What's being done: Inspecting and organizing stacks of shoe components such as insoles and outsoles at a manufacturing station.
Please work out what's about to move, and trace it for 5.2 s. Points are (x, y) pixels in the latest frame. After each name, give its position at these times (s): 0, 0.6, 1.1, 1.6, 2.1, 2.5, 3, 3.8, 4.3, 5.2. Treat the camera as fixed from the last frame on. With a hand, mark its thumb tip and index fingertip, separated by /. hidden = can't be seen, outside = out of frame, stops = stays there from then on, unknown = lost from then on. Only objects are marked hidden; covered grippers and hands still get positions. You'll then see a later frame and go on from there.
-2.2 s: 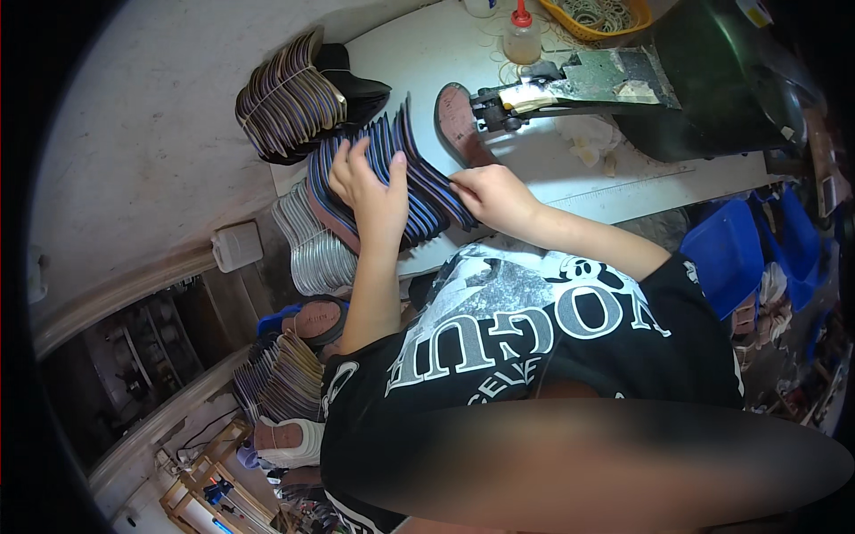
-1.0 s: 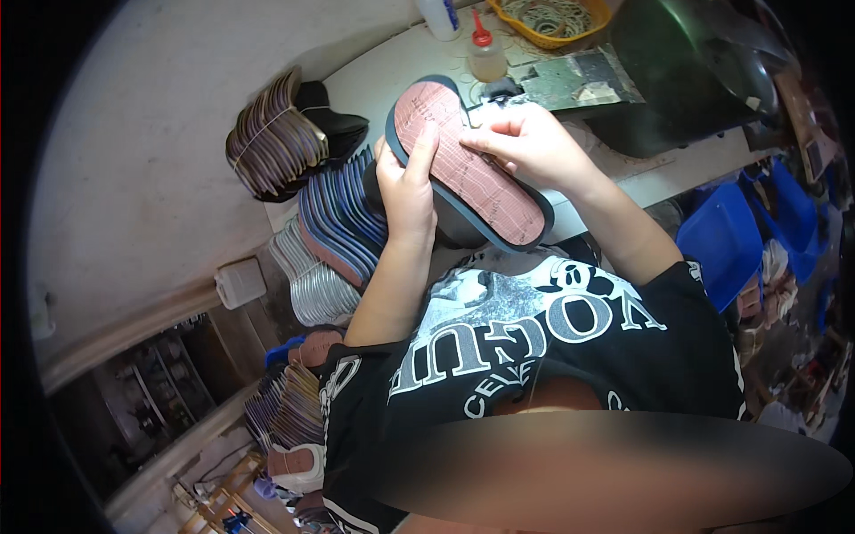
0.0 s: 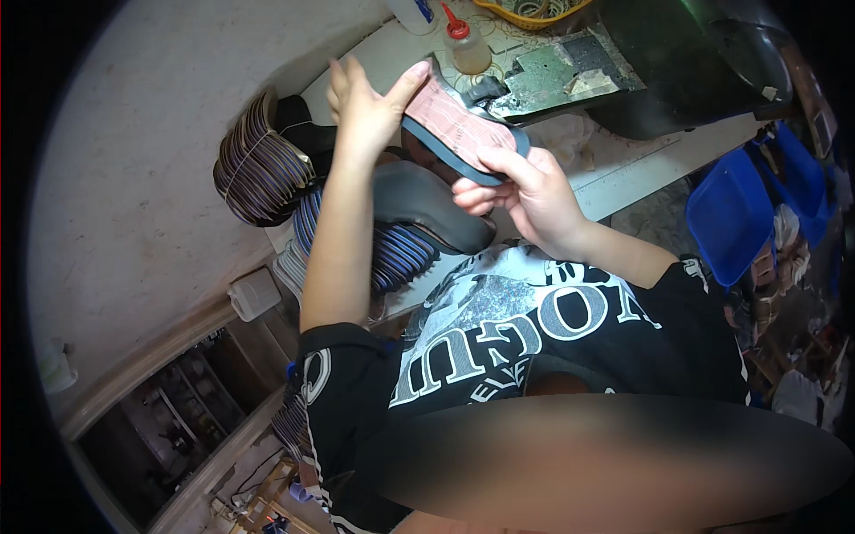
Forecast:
pink insole with dark edging: (457, 127) (442, 137) (417, 177) (507, 190) (471, 149) (457, 139) (453, 131) (418, 167) (472, 165) (453, 141)
left hand: (427, 77)/(371, 66) (454, 131)/(430, 112) (447, 119)/(436, 137) (467, 117)/(446, 168) (444, 94)/(419, 136) (457, 124)/(445, 113) (450, 124)/(452, 83) (429, 135)/(409, 141) (459, 135)/(452, 174) (405, 96)/(407, 132)
right hand: (490, 154)/(464, 165) (476, 124)/(456, 157) (468, 110)/(452, 132) (500, 145)/(490, 154) (497, 191)/(484, 184) (478, 185)/(466, 181) (474, 167)/(457, 181) (471, 113)/(455, 131) (467, 170)/(463, 161) (479, 159)/(474, 175)

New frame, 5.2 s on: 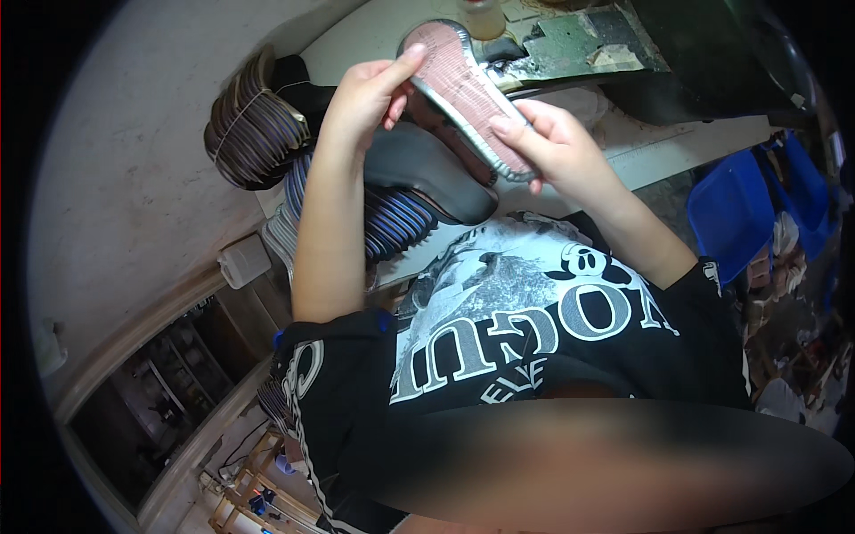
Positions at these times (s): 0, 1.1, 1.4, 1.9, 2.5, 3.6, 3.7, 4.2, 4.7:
pink insole with dark edging: (468, 100) hidden hidden hidden hidden (446, 114) stops
pink insole with dark edging: (427, 168) (414, 157) (433, 174) (457, 177) (472, 138) (467, 76) (476, 89) (464, 91) (452, 98)
left hand: (418, 51)/(417, 90) (344, 160)/(307, 120) (389, 128)/(392, 97) (429, 125)/(430, 96) (419, 79)/(419, 74) (450, 28)/(431, 1) (468, 61)/(468, 29) (472, 81)/(453, 68) (465, 77)/(443, 77)
right hand: (496, 120)/(488, 138) (441, 210)/(420, 181) (471, 155)/(439, 150) (476, 201)/(464, 193) (484, 100)/(480, 127) (497, 108)/(469, 130) (492, 99)/(465, 125) (495, 108)/(466, 124) (507, 92)/(475, 120)

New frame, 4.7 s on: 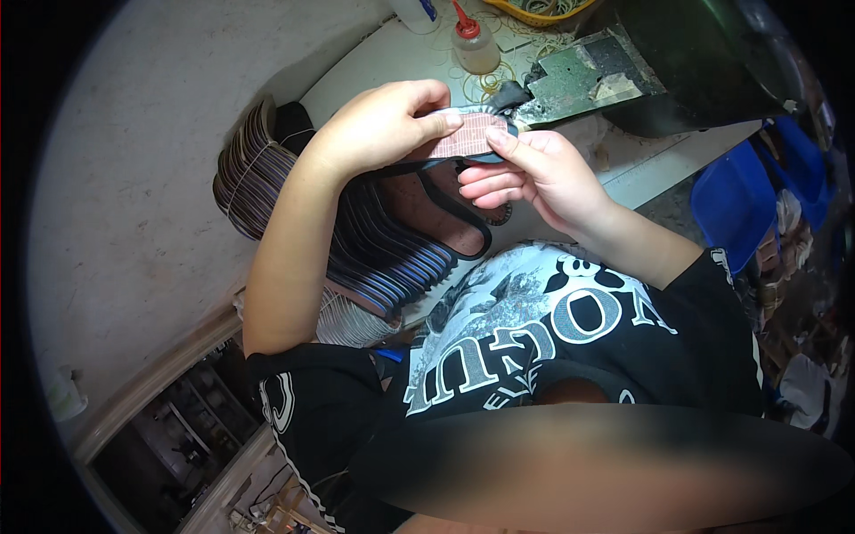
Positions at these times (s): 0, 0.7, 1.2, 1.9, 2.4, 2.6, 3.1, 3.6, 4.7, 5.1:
pink insole with dark edging: (448, 142) (425, 184) (486, 191) (478, 152) (465, 138) (464, 139) (453, 131) (432, 140) (476, 173) (458, 142)
left hand: (457, 119)/(436, 121) (453, 125)/(437, 145) (470, 119)/(456, 156) (439, 88)/(423, 123) (462, 118)/(454, 116) (456, 113)/(443, 114) (446, 120)/(443, 91) (432, 129)/(418, 119) (453, 140)/(431, 171) (419, 82)/(417, 116)
right hand: (499, 132)/(472, 161) (484, 129)/(476, 144) (495, 137)/(498, 146) (500, 165)/(487, 169) (487, 193)/(473, 192) (483, 198)/(468, 198) (480, 149)/(463, 158) (484, 127)/(467, 156) (518, 214)/(499, 206) (491, 176)/(484, 192)

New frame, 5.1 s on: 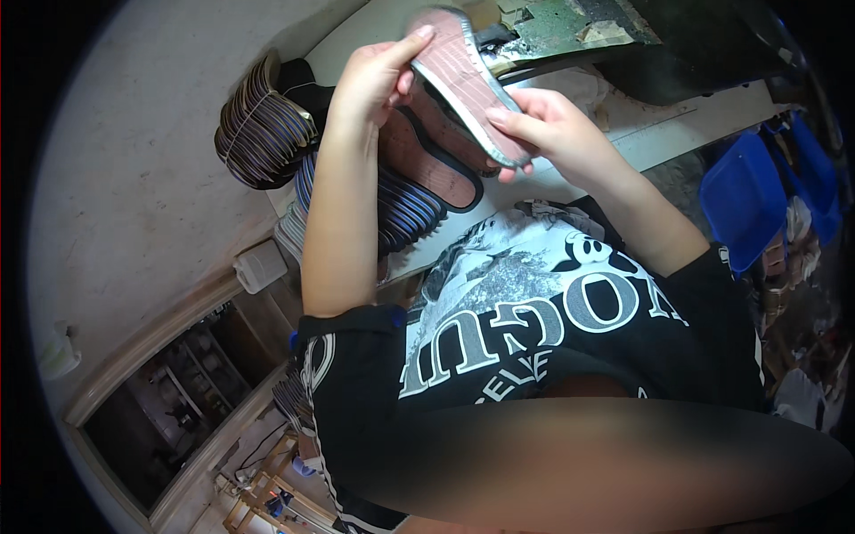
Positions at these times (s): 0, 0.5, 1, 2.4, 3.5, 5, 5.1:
pink insole with dark edging: (465, 91) (422, 126) (422, 178) (426, 131) stops
pink insole with dark edging: (430, 163) (430, 163) (430, 163) (426, 158) (473, 188) (471, 60) (467, 62)
left hand: (428, 27)/(424, 61) (330, 118)/(404, 111) (347, 176)/(399, 154) (423, 181)/(421, 176) (434, 145)/(428, 118) (432, 17)/(381, 1) (438, 22)/outside
right hand: (494, 118)/(487, 138) (460, 83)/(470, 138) (511, 188)/(488, 147) (455, 187)/(459, 165) (477, 174)/(461, 166) (496, 89)/(471, 106) (491, 88)/(466, 104)

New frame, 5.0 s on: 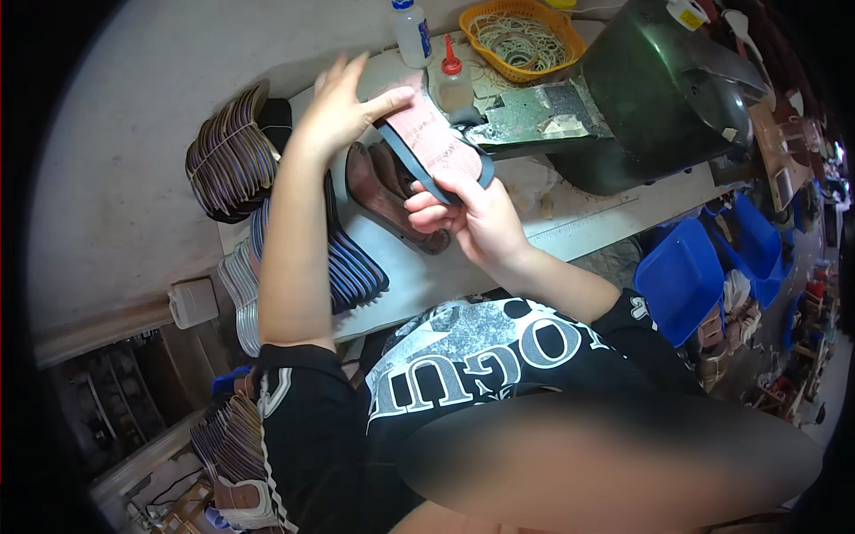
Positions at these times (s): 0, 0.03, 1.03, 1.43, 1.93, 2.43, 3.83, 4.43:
pink insole with dark edging: (430, 140) (426, 142) (413, 158) (384, 194) (447, 222) (444, 184) (422, 149) (406, 188)
left hand: (405, 93)/(366, 66) (409, 99)/(379, 62) (427, 148)/(412, 142) (429, 153)/(401, 165) (443, 143)/(409, 188) (431, 110)/(388, 147) (433, 139)/(427, 129) (427, 147)/(398, 168)
right hand: (448, 172)/(422, 185) (443, 170)/(418, 182) (458, 148)/(417, 168) (453, 143)/(419, 168) (458, 169)/(438, 186) (452, 223)/(437, 223) (452, 151)/(426, 169) (432, 171)/(425, 175)

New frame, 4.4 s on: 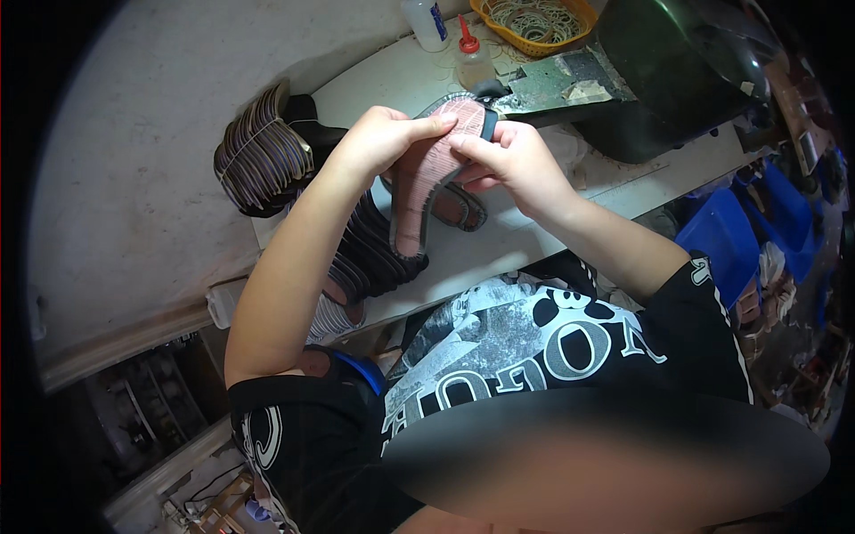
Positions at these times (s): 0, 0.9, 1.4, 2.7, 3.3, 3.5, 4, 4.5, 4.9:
pink insole with dark edging: (434, 163) (462, 139) (408, 187) (425, 222) stops
pink insole with dark edging: hidden hidden (392, 217) (457, 230) (447, 206) (456, 178) (458, 176) (460, 219) (458, 181)
left hand: (451, 121)/(425, 145) (436, 98)/(421, 128) (324, 241)/(291, 250) (404, 197)/(413, 175) (425, 162)/(424, 144) (419, 121)/(415, 117) (415, 111)/(417, 105) (449, 169)/(445, 141) (461, 135)/(417, 105)
right hand: (458, 142)/(451, 148) (505, 176)/(497, 194) (454, 220)/(473, 191) (468, 224)/(435, 201) (475, 206)/(474, 222) (463, 152)/(469, 177) (491, 141)/(475, 167) (483, 250)/(455, 232) (463, 175)/(469, 184)

